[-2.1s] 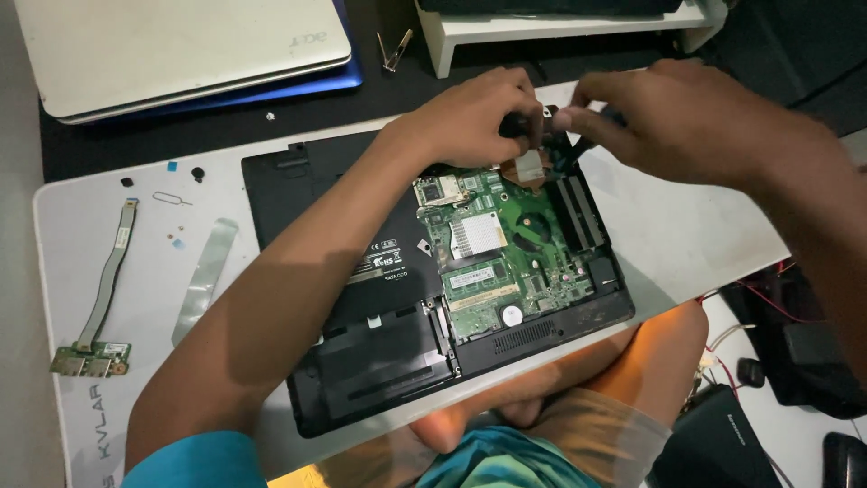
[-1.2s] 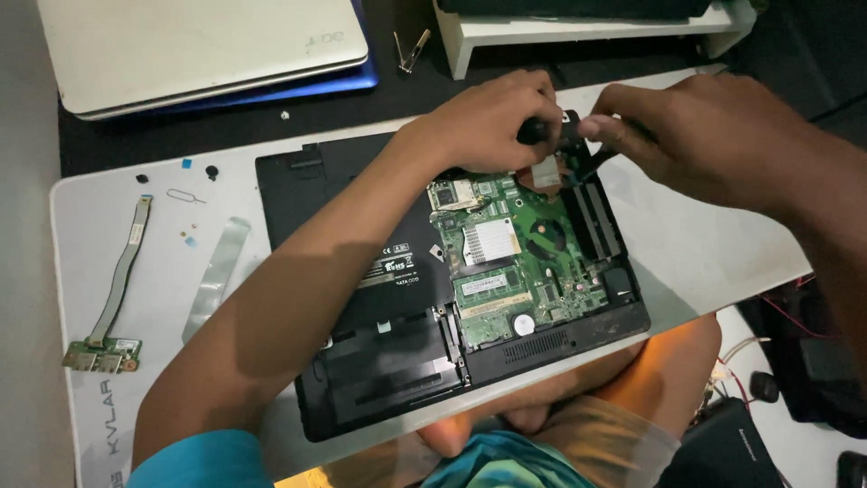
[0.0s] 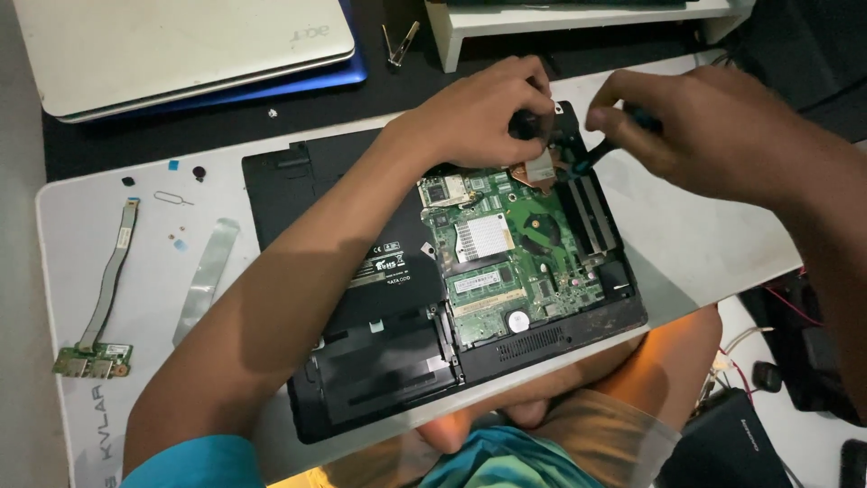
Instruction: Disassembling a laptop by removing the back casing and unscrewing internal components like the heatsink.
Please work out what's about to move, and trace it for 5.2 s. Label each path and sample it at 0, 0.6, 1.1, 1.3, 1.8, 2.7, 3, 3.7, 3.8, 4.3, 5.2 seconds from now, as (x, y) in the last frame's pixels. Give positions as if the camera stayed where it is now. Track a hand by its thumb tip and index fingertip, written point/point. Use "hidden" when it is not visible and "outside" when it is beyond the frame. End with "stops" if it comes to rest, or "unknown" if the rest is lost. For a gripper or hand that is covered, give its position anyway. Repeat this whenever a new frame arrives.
blue and black screwdriver: (606, 146) (608, 136) (608, 136) (600, 140) (603, 145) (596, 150) (595, 149) (593, 146) (598, 141) (598, 144) (616, 189)
copper heatsink with fin block: (568, 188) (568, 188) (568, 188) (568, 188) (568, 188) (568, 188) (568, 188) (568, 188) (568, 188) (563, 191) (607, 177)
left hand: (538, 149)/(532, 144) (535, 124)/(535, 117) (530, 124)/(529, 122) (527, 127)/(528, 125) (531, 147)/(530, 131) (530, 152)/(535, 142) (536, 158)/(539, 144) (528, 164)/(522, 155) (527, 164)/(524, 157) (548, 166)/(531, 154) (582, 141)/(559, 141)
right hand: (610, 127)/(610, 123) (604, 137)/(587, 116) (600, 157)/(607, 123) (623, 159)/(597, 121) (598, 138)/(608, 100) (606, 136)/(599, 114) (606, 132)/(600, 115) (614, 148)/(592, 118) (603, 139)/(597, 117) (613, 149)/(599, 118) (678, 201)/(641, 185)

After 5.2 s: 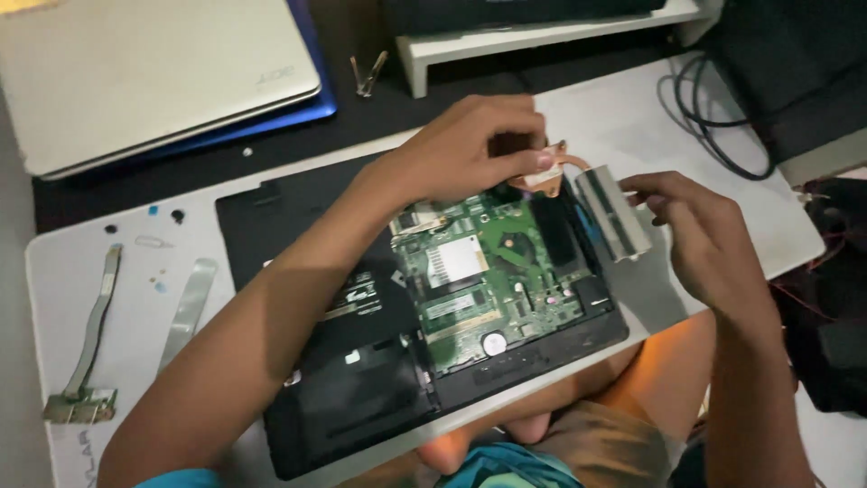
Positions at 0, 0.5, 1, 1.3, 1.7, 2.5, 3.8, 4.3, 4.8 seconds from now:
blue and black screwdriver: (585, 221) (585, 221) (585, 221) (585, 221) (585, 173) (522, 82) (542, 85) (537, 94) (519, 104)
copper heatsink with fin block: (585, 190) (612, 156) (647, 156) stops
left hand: (547, 162)/(527, 161) (540, 153)/(529, 149) (509, 147)/(501, 144) (503, 140)/(493, 140) (500, 137)/(492, 136) (479, 90)/(473, 103) (468, 60)/(453, 101) (460, 88)/(471, 53) (439, 78)/(463, 56)
right hand: (660, 209)/(623, 194) (669, 196)/(654, 181) (676, 195)/(719, 166) (587, 219)/(570, 191) (598, 199)/(619, 181) (532, 102)/(529, 94) (555, 84)/(545, 75) (549, 87)/(540, 85) (530, 99)/(523, 95)

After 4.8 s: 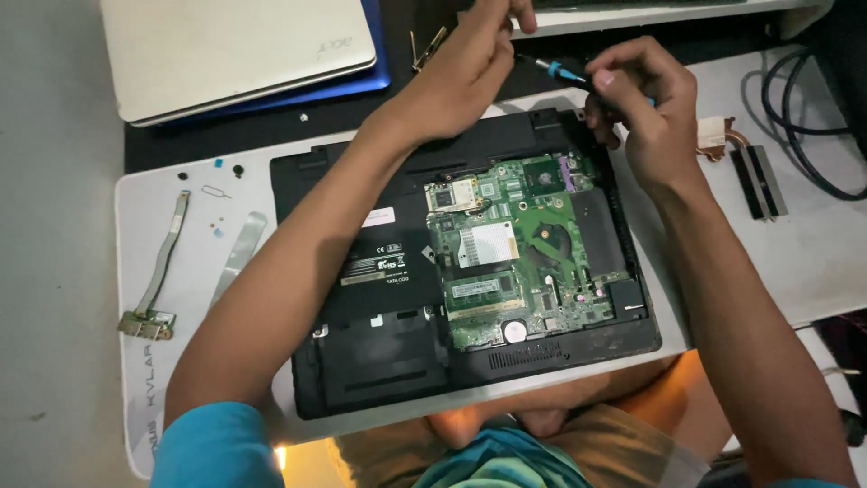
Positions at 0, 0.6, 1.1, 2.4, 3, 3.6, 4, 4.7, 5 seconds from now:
blue and black screwdriver: (583, 81) (592, 98) (584, 133) (540, 151) (543, 172) (535, 181) (502, 195) (517, 197) (508, 209)
left hand: (504, 49)/(532, 26) (532, 69)/(538, 61) (509, 129)/(507, 123) (512, 217)/(497, 216) (502, 212)/(494, 223) (515, 229)/(511, 218) (513, 234)/(503, 219) (494, 220)/(492, 220) (493, 217)/(492, 223)
right hand: (602, 78)/(595, 73) (584, 92)/(578, 82) (582, 107)/(580, 90) (537, 149)/(544, 139) (538, 201)/(543, 180) (548, 207)/(566, 182) (537, 212)/(587, 220) (568, 210)/(566, 194) (554, 198)/(535, 175)

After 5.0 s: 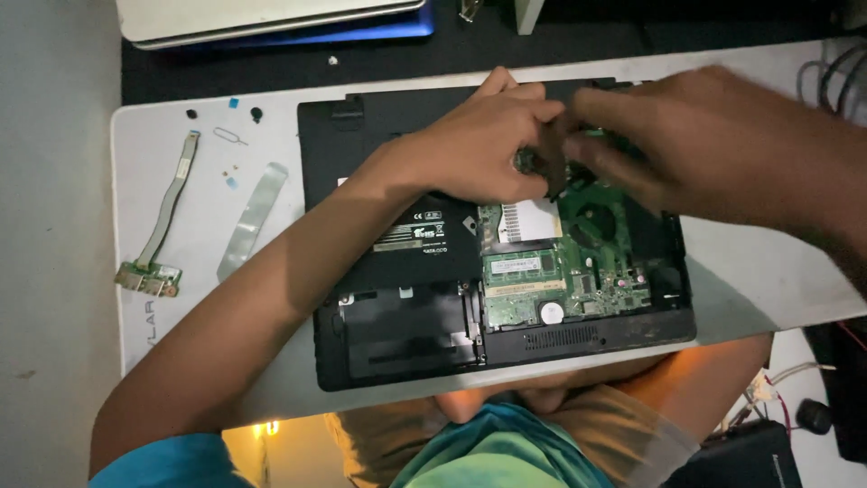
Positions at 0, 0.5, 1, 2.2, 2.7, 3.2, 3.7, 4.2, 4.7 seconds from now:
blue and black screwdriver: (585, 174) (614, 149) (581, 158) hidden hidden hidden hidden (617, 137) (617, 142)
left hand: (538, 185)/(533, 191) (538, 173)/(542, 173) (542, 177)/(538, 167) (530, 183)/(519, 179) (538, 206)/(529, 161) (538, 206)/(535, 176) (540, 207)/(541, 181) (545, 202)/(547, 160) (548, 172)/(536, 176)
right hand: (612, 170)/(593, 143) (618, 182)/(601, 145) (599, 171)/(624, 192) (608, 182)/(597, 176) (581, 175)/(605, 147) (601, 142)/(624, 142) (620, 137)/(615, 116) (633, 165)/(600, 130) (608, 153)/(630, 138)

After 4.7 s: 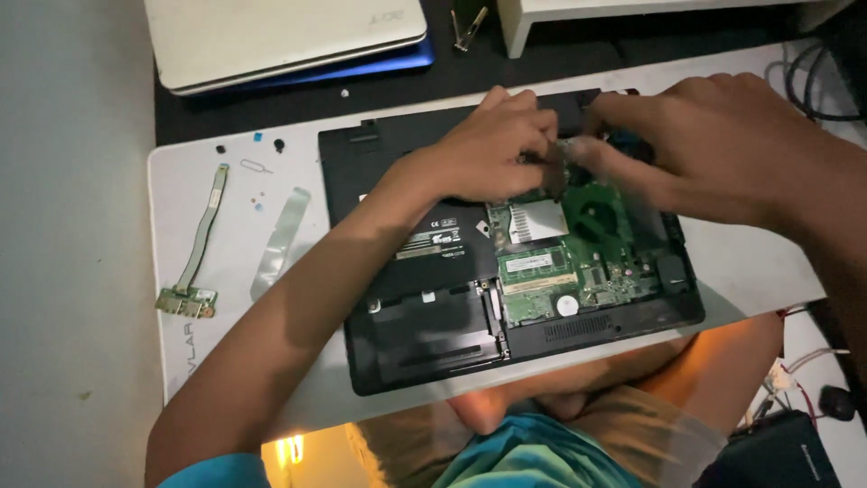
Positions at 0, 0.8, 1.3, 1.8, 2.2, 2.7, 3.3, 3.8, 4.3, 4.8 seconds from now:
blue and black screwdriver: (607, 144) (596, 151) (589, 143) (591, 144) (592, 145) (594, 146) (601, 134) (602, 143) (607, 155) (612, 179)
left hand: (549, 177)/(538, 183) (549, 192)/(538, 182) (540, 191)/(533, 189) (538, 195)/(534, 177) (535, 191)/(537, 190) (538, 191)/(541, 182) (534, 192)/(544, 183) (534, 190)/(537, 179) (543, 196)/(539, 187) (516, 223)/(529, 191)
right hand: (601, 153)/(617, 141) (594, 167)/(586, 140) (594, 153)/(591, 128) (563, 155)/(570, 130) (582, 140)/(611, 139) (599, 171)/(581, 149) (597, 148)/(590, 126) (592, 154)/(600, 139) (619, 182)/(608, 140) (612, 196)/(602, 171)

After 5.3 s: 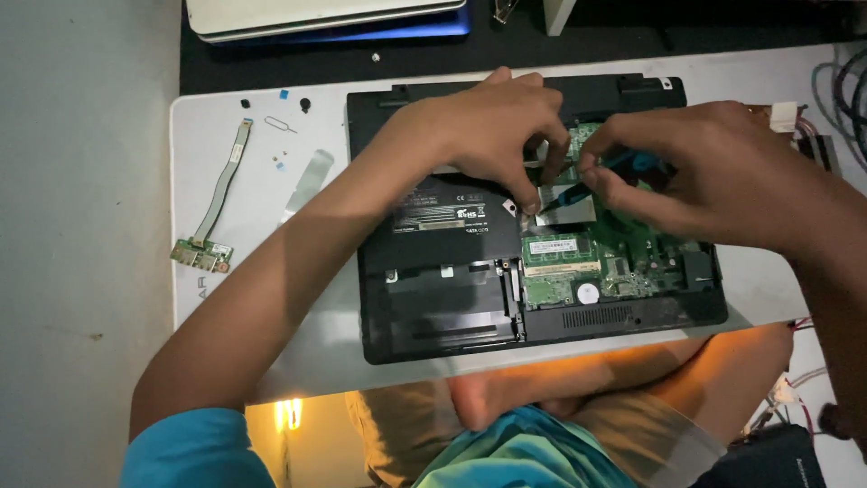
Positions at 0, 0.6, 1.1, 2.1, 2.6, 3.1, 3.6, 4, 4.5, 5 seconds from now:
blue and black screwdriver: (600, 179) (592, 191) (558, 189) (578, 160) (565, 186) (589, 179) (571, 185) (569, 189) (570, 186) (578, 185)
left hand: (525, 218)/(534, 185) (525, 215)/(535, 183) (521, 213)/(536, 174) (519, 201)/(515, 165) (520, 207)/(532, 173) (531, 203)/(529, 178) (529, 207)/(534, 181) (530, 204)/(529, 169) (528, 202)/(533, 171) (521, 200)/(537, 179)
right hand: (614, 190)/(604, 169) (613, 197)/(633, 184) (582, 192)/(594, 206) (555, 171)/(577, 150) (564, 179)/(572, 139) (589, 194)/(565, 148) (588, 161)/(590, 150) (593, 185)/(575, 155) (592, 188)/(576, 156) (608, 203)/(574, 166)

